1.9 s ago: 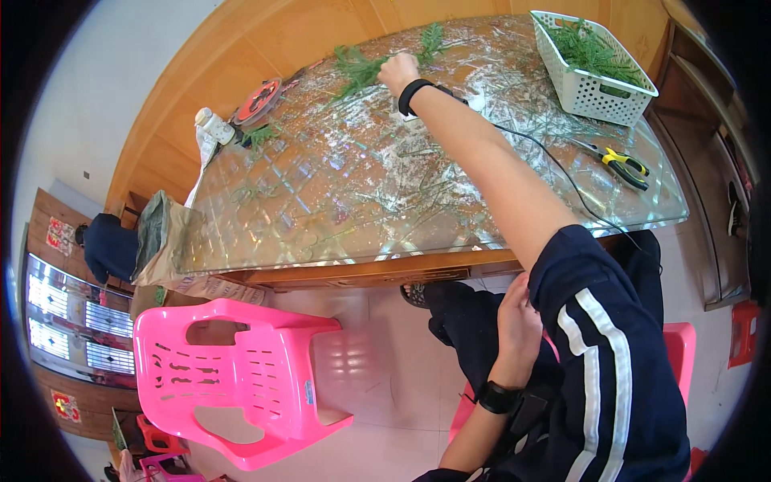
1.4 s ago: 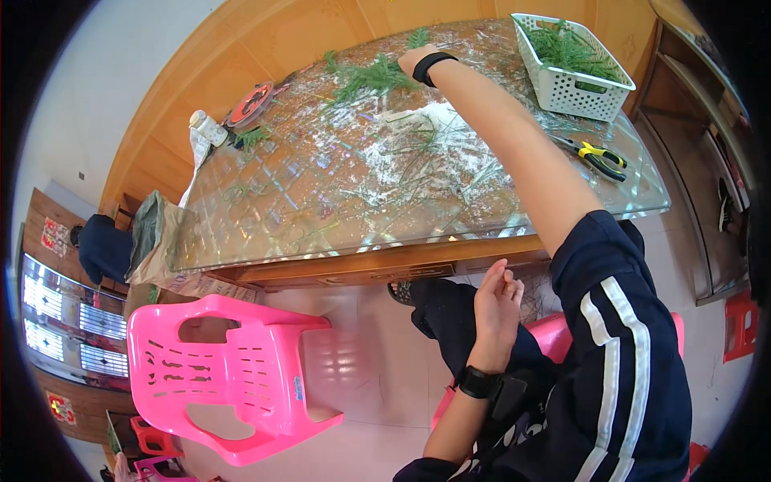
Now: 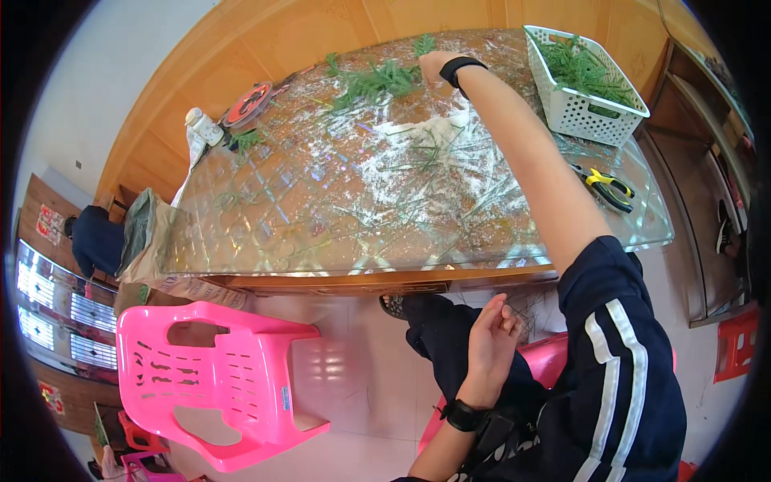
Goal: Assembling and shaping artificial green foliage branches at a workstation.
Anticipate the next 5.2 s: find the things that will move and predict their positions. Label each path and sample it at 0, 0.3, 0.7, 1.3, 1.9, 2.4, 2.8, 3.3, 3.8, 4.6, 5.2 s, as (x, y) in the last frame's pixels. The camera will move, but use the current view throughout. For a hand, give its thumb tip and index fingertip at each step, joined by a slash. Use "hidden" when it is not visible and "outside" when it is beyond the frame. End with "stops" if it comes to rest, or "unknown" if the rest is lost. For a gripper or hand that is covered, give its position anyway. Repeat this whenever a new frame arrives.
green artificial pine branch with wire stem: (388, 80) (389, 86) (388, 89) (321, 65) (328, 26) (384, 21) (462, 30) (457, 3) (486, 109) (497, 179) (501, 240)
tangled green artificial pine sprigs: (354, 93) (354, 93) (354, 93) (333, 120) (339, 94) (397, 106) (411, 111) (430, 115) (430, 115) hidden hidden
left hand: (497, 305)/(501, 296) (498, 304)/(502, 296) (497, 302)/(500, 293) (491, 302)/(496, 291) (494, 298)/(497, 290) (486, 291)/(488, 282) (465, 288)/(468, 279) (470, 276)/(471, 265) (472, 283)/(472, 273) (503, 287)/(511, 271) (518, 298)/(512, 283)
right hand: (431, 74)/(428, 78) (442, 82)/(441, 89) (442, 76)/(441, 85) (382, 6)/(377, 19) outside outside (500, 40)/(499, 33) (522, 86)/(518, 84) (531, 166)/(524, 167) (573, 266)/(563, 264) (530, 328)/(530, 329)

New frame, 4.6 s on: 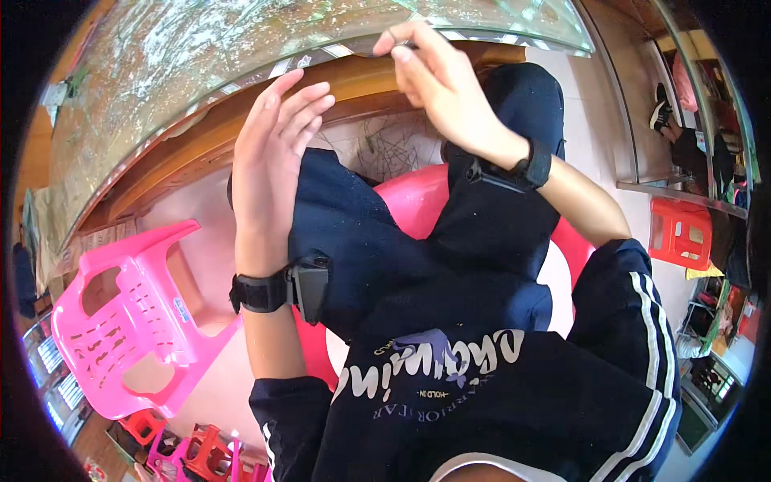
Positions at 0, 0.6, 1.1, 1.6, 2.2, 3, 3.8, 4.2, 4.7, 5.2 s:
green artificial pine branch with wire stem: outside (267, 37) (257, 44) (226, 47) (222, 45) (230, 44) (241, 42) (233, 42) (238, 37) (234, 28)
left hand: (265, 95)/(296, 73) (306, 108)/(300, 89) (298, 109)/(288, 97) (275, 107)/(266, 93) (272, 105)/(263, 92) (272, 108)/(266, 95) (284, 109)/(272, 85) (279, 107)/(273, 84) stops
right hand: (396, 48)/(381, 49) (351, 150)/(355, 152) (349, 162)/(359, 163) (349, 171)/(360, 172) (345, 164)/(349, 184) (347, 163)/(352, 166) (361, 162)/(382, 154) (360, 161)/(382, 156) (358, 157)/(321, 119) (365, 157)/(310, 120)

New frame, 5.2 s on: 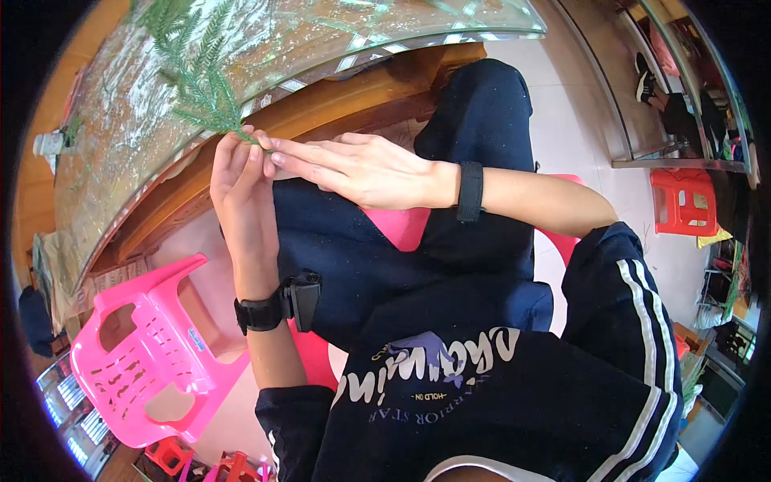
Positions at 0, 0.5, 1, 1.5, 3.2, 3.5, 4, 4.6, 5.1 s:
green artificial pine branch with wire stem: (201, 84) (194, 81) (186, 95) (184, 97) (208, 85) (208, 87) (218, 78) (213, 77) (347, 66)
left hand: (254, 148)/(250, 125) (247, 149)/(240, 127) (241, 148)/(233, 131) (245, 147)/(237, 128) (266, 146)/(248, 121) (266, 150)/(248, 120) (267, 150)/(254, 118) (265, 155)/(251, 121) (278, 167)/(286, 136)
right hand: (338, 180)/(279, 155) (334, 184)/(280, 158) (333, 179)/(289, 154) (332, 172)/(293, 151) (354, 183)/(293, 154) (358, 181)/(297, 153) (359, 182)/(299, 154) (363, 150)/(333, 125) (422, 29)/(400, 14)

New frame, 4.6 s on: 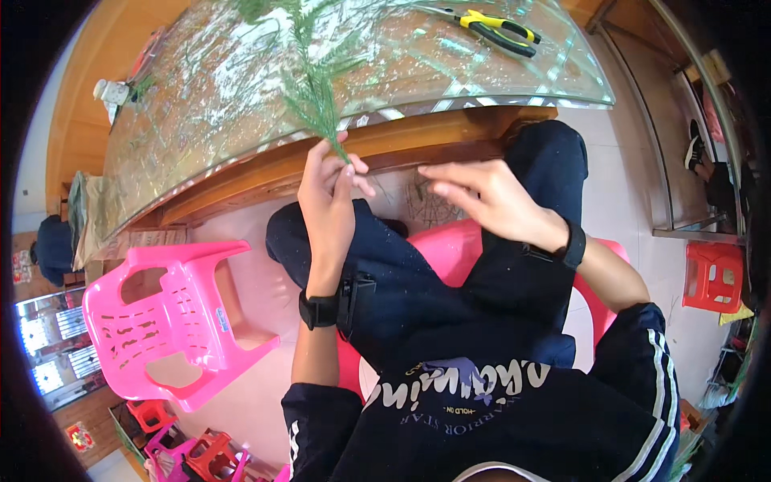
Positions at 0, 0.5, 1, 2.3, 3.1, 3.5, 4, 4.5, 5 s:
green artificial pine branch with wire stem: (313, 84) (441, 109) (431, 125) (389, 146) (396, 142) (382, 159) (403, 156) (417, 142) (404, 137)
left hand: (350, 171)/(342, 136) (358, 184)/(372, 158) (328, 169)/(338, 151) (283, 165)/(218, 159) (295, 167)/(280, 152) (270, 167)/(213, 166) (319, 160)/(305, 136) (334, 164)/(330, 151) (306, 162)/(302, 149)
right hand: (443, 189)/(421, 160) (514, 91)/(495, 70) (508, 94)/(490, 88) (478, 137)/(466, 128) (487, 128)/(482, 98) (474, 142)/(470, 133) (478, 133)/(480, 128) (497, 119)/(498, 109) (496, 124)/(496, 111)

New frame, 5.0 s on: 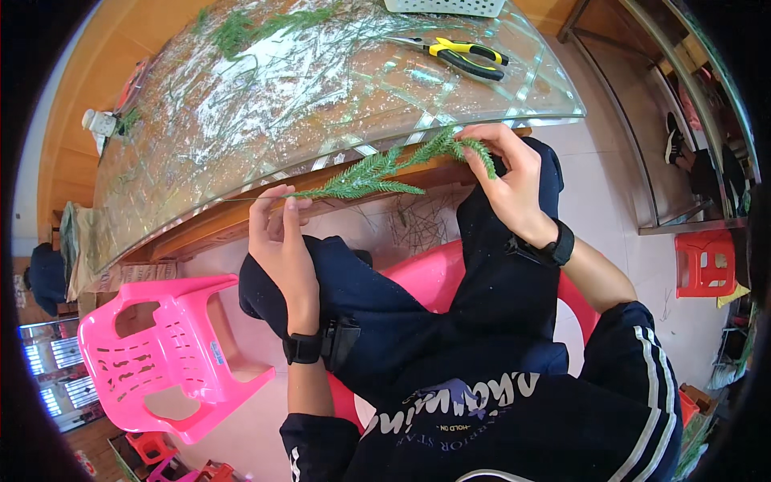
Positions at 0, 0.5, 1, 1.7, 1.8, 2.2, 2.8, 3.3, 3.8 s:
green artificial pine branch with wire stem: (379, 172) (370, 174) (365, 172) (372, 155) (371, 154) (372, 150) (375, 148) (382, 158) (390, 163)
left hand: (288, 201)/(283, 189) (271, 205)/(261, 191) (256, 218)/(242, 207) (260, 218)/(250, 211) (259, 218)/(248, 212) (256, 221)/(246, 216) (275, 208)/(265, 201) (294, 200)/(291, 193) (308, 203)/(308, 196)
right hand: (468, 151)/(467, 139) (466, 170)/(472, 156) (466, 176)/(472, 161) (482, 161)/(486, 148) (483, 162)/(487, 148) (485, 162)/(489, 146) (471, 150)/(467, 137) (461, 159)/(454, 145) (456, 164)/(450, 146)

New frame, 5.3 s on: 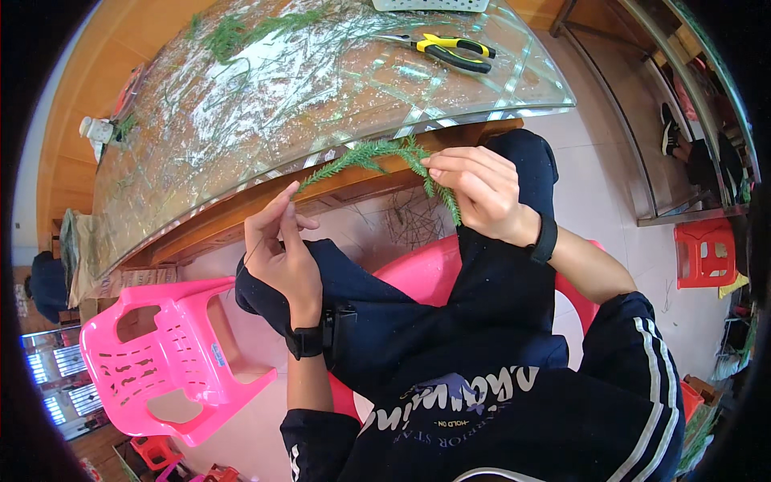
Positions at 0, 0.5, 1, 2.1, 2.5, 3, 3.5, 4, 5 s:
green artificial pine branch with wire stem: (371, 152) (384, 190) (370, 188) (330, 197) (349, 192) (348, 196) (359, 194) (370, 211) (373, 202)
left hand: (287, 204)/(284, 196) (323, 201)/(325, 191) (272, 201)/(273, 187) (264, 210)/(266, 199) (270, 209)/(273, 200) (270, 208)/(270, 197) (291, 204)/(294, 186) (314, 205)/(307, 172) (318, 208)/(324, 190)
right hand: (447, 175)/(443, 173) (446, 173)/(436, 166) (438, 154)/(432, 151) (439, 158)/(426, 147) (429, 190)/(419, 168) (421, 202)/(418, 181) (423, 200)/(422, 196) (426, 186)/(431, 200) (421, 202)/(431, 183)

